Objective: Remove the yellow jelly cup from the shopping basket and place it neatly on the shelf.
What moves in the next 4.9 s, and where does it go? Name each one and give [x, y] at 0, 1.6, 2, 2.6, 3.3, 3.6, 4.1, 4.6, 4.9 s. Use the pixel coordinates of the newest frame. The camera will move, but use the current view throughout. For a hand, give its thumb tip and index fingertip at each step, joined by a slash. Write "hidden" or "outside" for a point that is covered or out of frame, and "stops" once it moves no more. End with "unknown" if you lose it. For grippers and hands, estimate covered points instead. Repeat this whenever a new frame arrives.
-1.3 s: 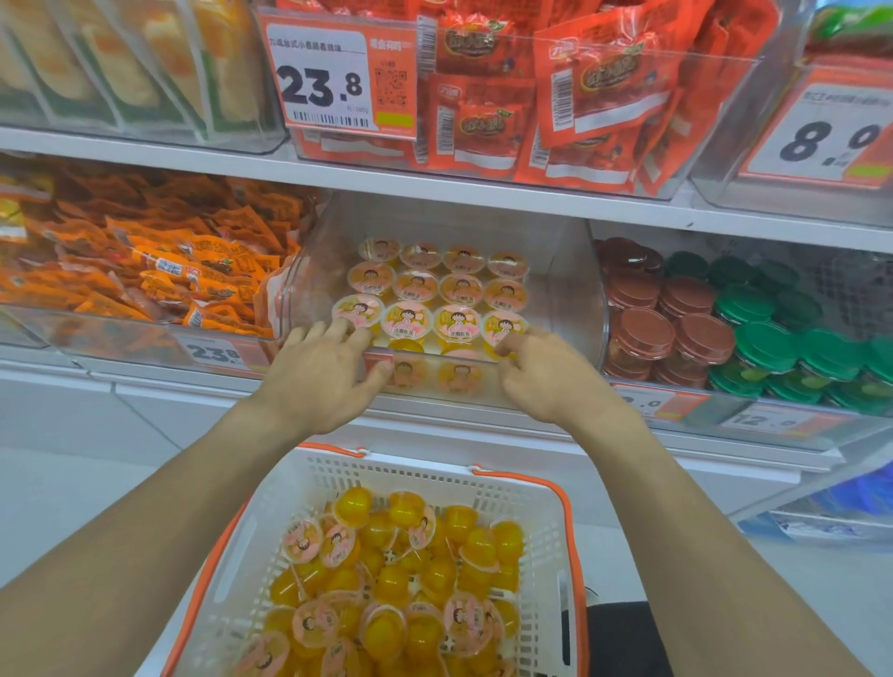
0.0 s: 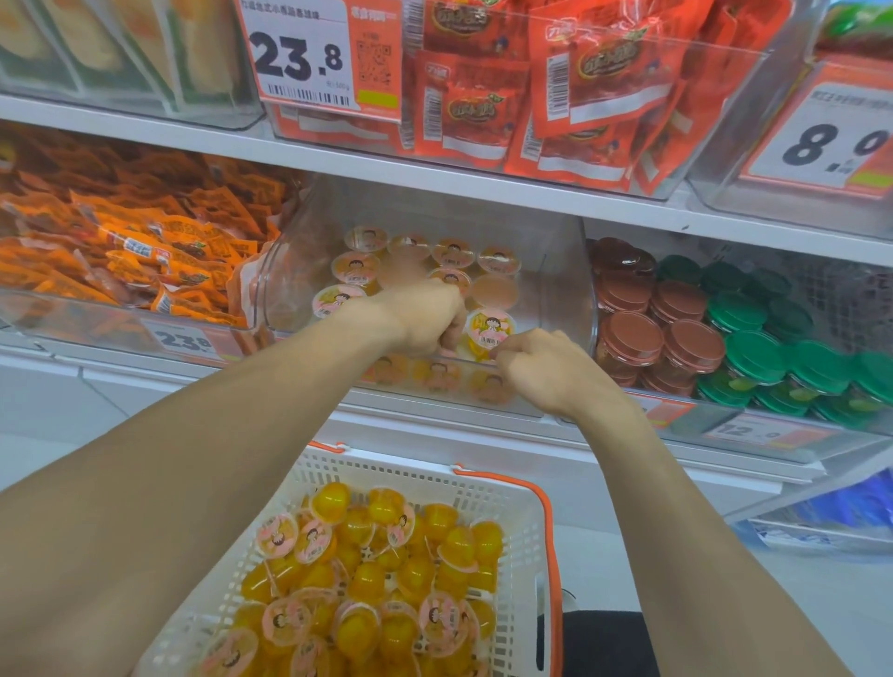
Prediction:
yellow jelly cup with pink lid: hidden [438, 614] [440, 616] [386, 591] [425, 495] [467, 347] [517, 250] [519, 260] [520, 265]
yellow jelly cup with pink lid: hidden hidden [365, 641] [334, 650] [367, 520] [410, 444] [416, 398] [429, 392] [435, 388]
left hand: [436, 348]/[444, 351] [371, 634]/[361, 606] [358, 596]/[375, 606] [365, 614]/[373, 617] [423, 474]/[438, 487] [396, 380]/[425, 431] [358, 357]/[387, 368] [368, 350]/[388, 351] [374, 347]/[397, 352]
right hand: [511, 358]/[501, 378] [423, 644]/[431, 604] [462, 628]/[459, 638] [407, 596]/[409, 583] [432, 455]/[447, 466] [486, 322]/[496, 335] [534, 249]/[550, 219] [524, 252]/[544, 233] [532, 265]/[541, 242]

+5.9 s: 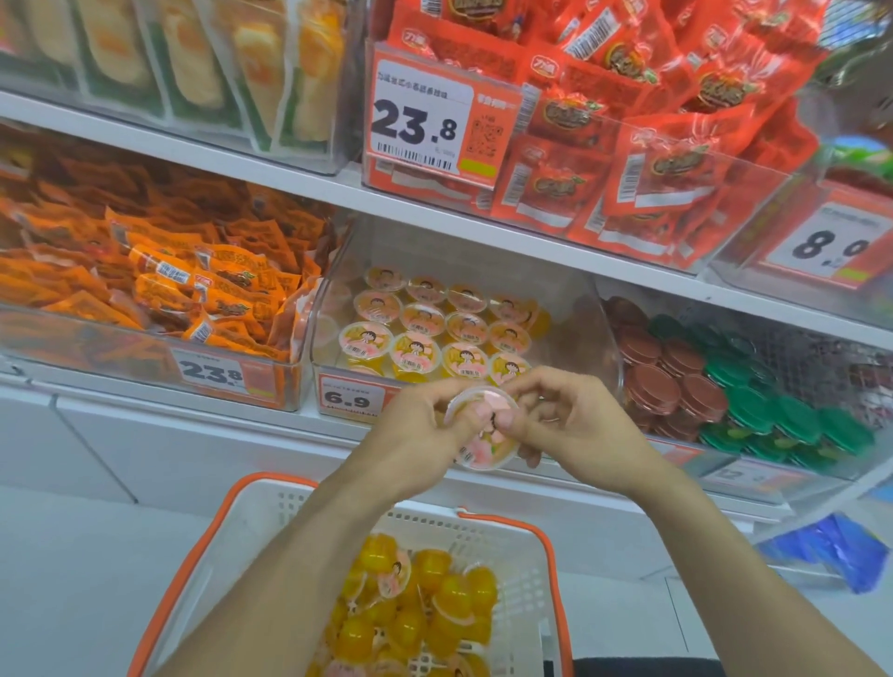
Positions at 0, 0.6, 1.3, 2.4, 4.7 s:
yellow jelly cup with pink lid: [483, 427] [539, 330] [535, 334] [543, 350] [543, 350]
left hand: [485, 404]/[497, 391] [444, 388]/[456, 395] [446, 379]/[456, 390] outside/[336, 670] [425, 564]/[402, 554]
right hand: [498, 416]/[498, 397] [553, 317]/[563, 321] [545, 327]/[550, 325] outside [429, 472]/[418, 530]

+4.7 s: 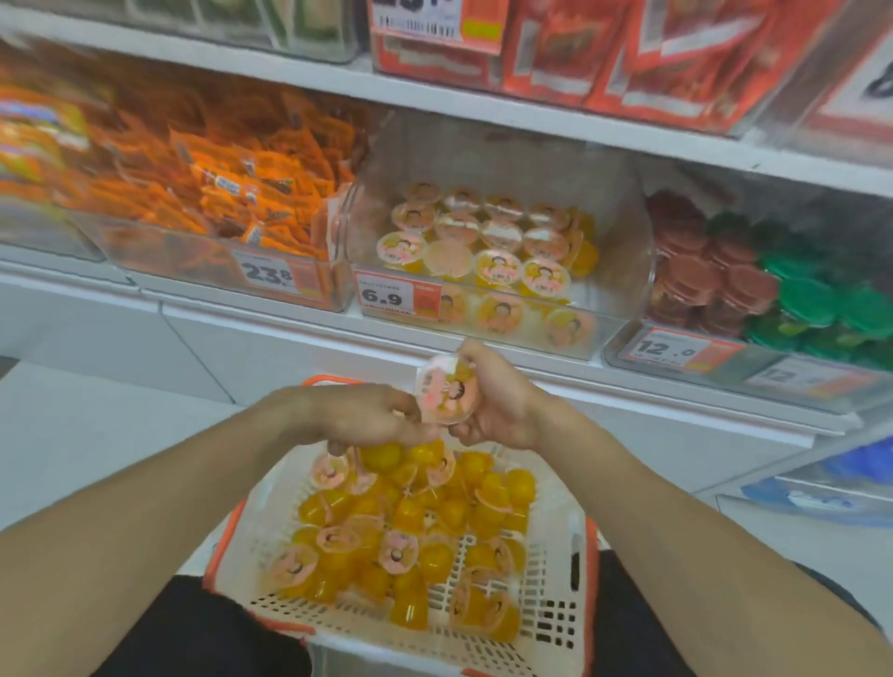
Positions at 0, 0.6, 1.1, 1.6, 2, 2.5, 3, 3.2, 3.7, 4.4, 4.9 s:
yellow jelly cup with pink lid: [446, 391] [483, 365] [487, 324] [584, 255] [576, 274] [578, 282] [576, 281] [569, 282] hidden hidden hidden
yellow jelly cup with pink lid: [382, 454] [435, 403] [450, 380] [465, 380] [472, 384] [465, 369] [463, 366] [466, 370] [483, 334] [541, 292] [581, 294]
left hand: [445, 430]/[431, 429] [460, 353]/[439, 368] [458, 318]/[440, 339] [444, 328]/[420, 345] [450, 336]/[426, 354] [454, 342]/[431, 358] [455, 347]/[441, 358] [455, 346]/[440, 359] [503, 344]/[480, 296] [577, 323]/[557, 263] [535, 291]/[553, 307]
right hand: [453, 360]/[440, 405] [477, 335]/[497, 383] [497, 307]/[510, 303] [592, 236]/[604, 231] [587, 266]/[587, 263] [569, 301]/[586, 307] [570, 293]/[577, 305] [572, 295]/[554, 304] [554, 263]/[556, 302] [566, 251]/[557, 284] [592, 258]/[627, 264]

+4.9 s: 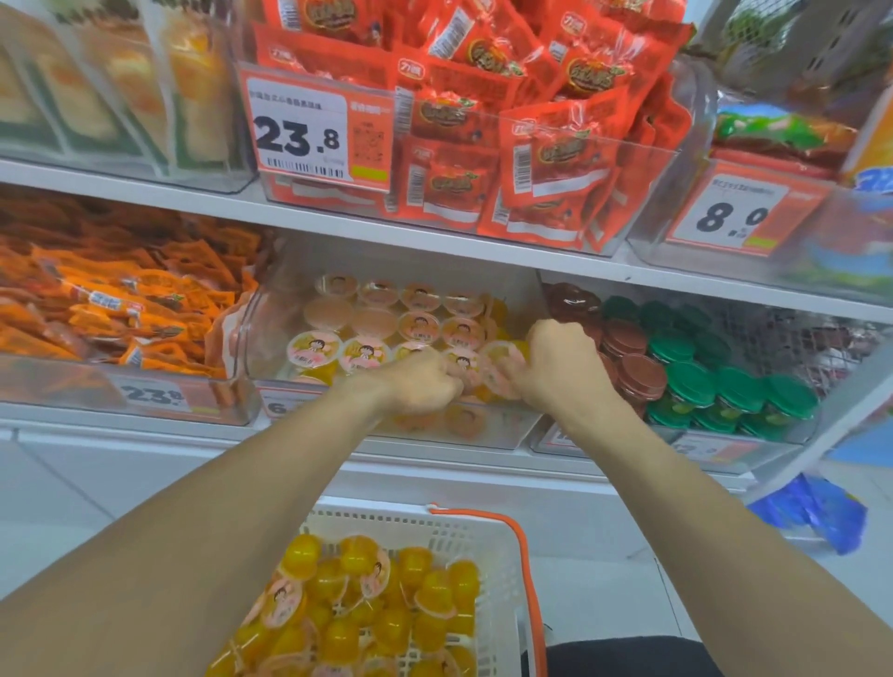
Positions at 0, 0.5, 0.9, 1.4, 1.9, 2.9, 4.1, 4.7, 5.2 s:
yellow jelly cup with pink lid: [504, 368] [500, 378] [493, 380] [490, 378] [494, 389] [503, 411] [503, 411] [503, 411] hidden
yellow jelly cup with pink lid: hidden hidden hidden hidden hidden outside [377, 508] [365, 518] [362, 331]
yellow jelly cup with pink lid: hidden hidden hidden hidden hidden outside [318, 571] [296, 549] [292, 437]
left hand: [452, 388]/[472, 401] [458, 390]/[454, 408] [458, 391]/[458, 412] [457, 388]/[453, 410] [415, 438]/[425, 442] outside [350, 490]/[379, 524] [357, 490]/[364, 526] [294, 401]/[320, 424]
right hand: [503, 354]/[535, 360] [514, 368]/[521, 368] [507, 379]/[512, 394] [487, 385]/[501, 375] [488, 393]/[486, 410] outside [374, 507]/[371, 484] [383, 501]/[393, 518] [388, 344]/[383, 350]

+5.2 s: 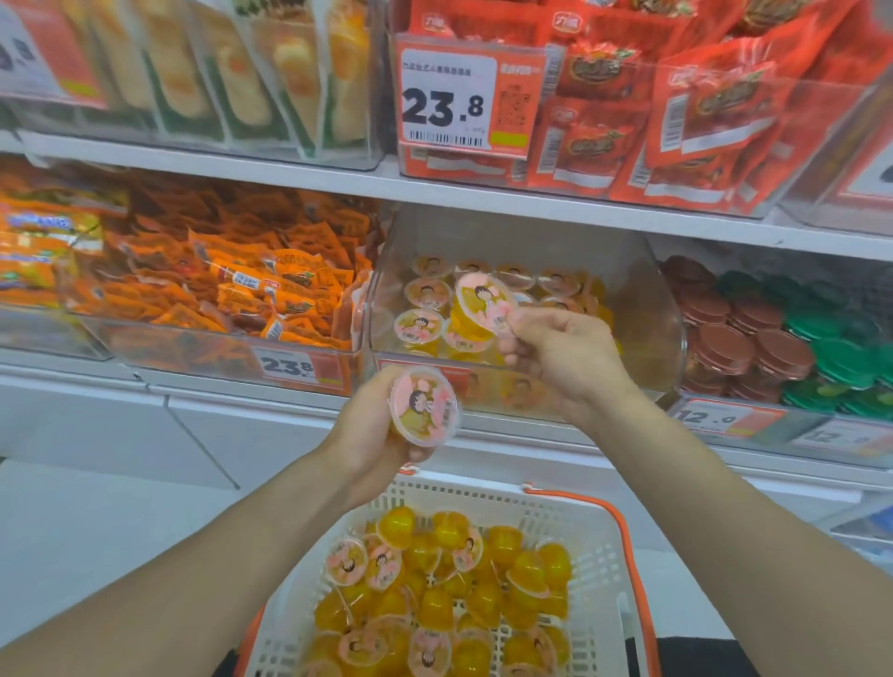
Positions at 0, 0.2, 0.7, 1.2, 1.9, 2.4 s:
yellow jelly cup with pink lid: [484, 304] [454, 268] [430, 249] stops
yellow jelly cup with pink lid: [423, 406] [414, 412] [402, 402] [406, 383] [414, 361] [425, 281]
left hand: [422, 372]/[450, 394] [408, 385]/[437, 399] [397, 377]/[434, 388] [400, 360]/[432, 372] [394, 336]/[445, 369] [402, 375]/[418, 387]
right hand: [508, 318]/[503, 325] [471, 287]/[468, 285] [440, 242]/[459, 261] [448, 273]/[442, 274] [438, 375]/[439, 377] [424, 292]/[424, 290]

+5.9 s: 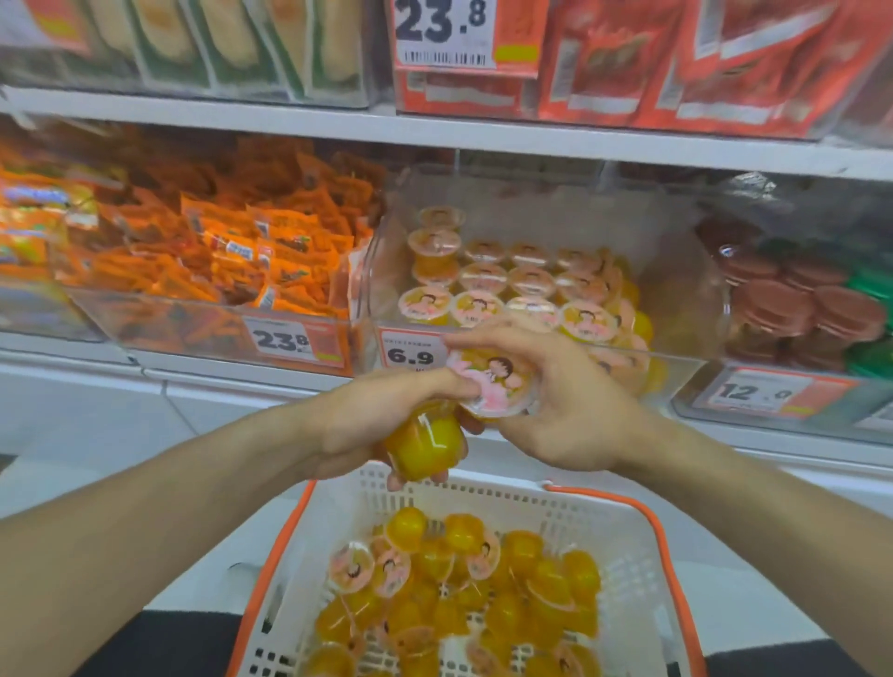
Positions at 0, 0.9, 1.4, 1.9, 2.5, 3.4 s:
yellow jelly cup with pink lid: [491, 380] [423, 283] [422, 277] stops
yellow jelly cup with pink lid: [424, 441] hidden hidden [427, 377] [457, 325] [497, 240]
right hand: [478, 417]/[446, 342] [454, 286]/[451, 281] [453, 271]/[453, 274] [456, 242]/[466, 263] [480, 341]/[475, 350] [493, 246]/[488, 242]

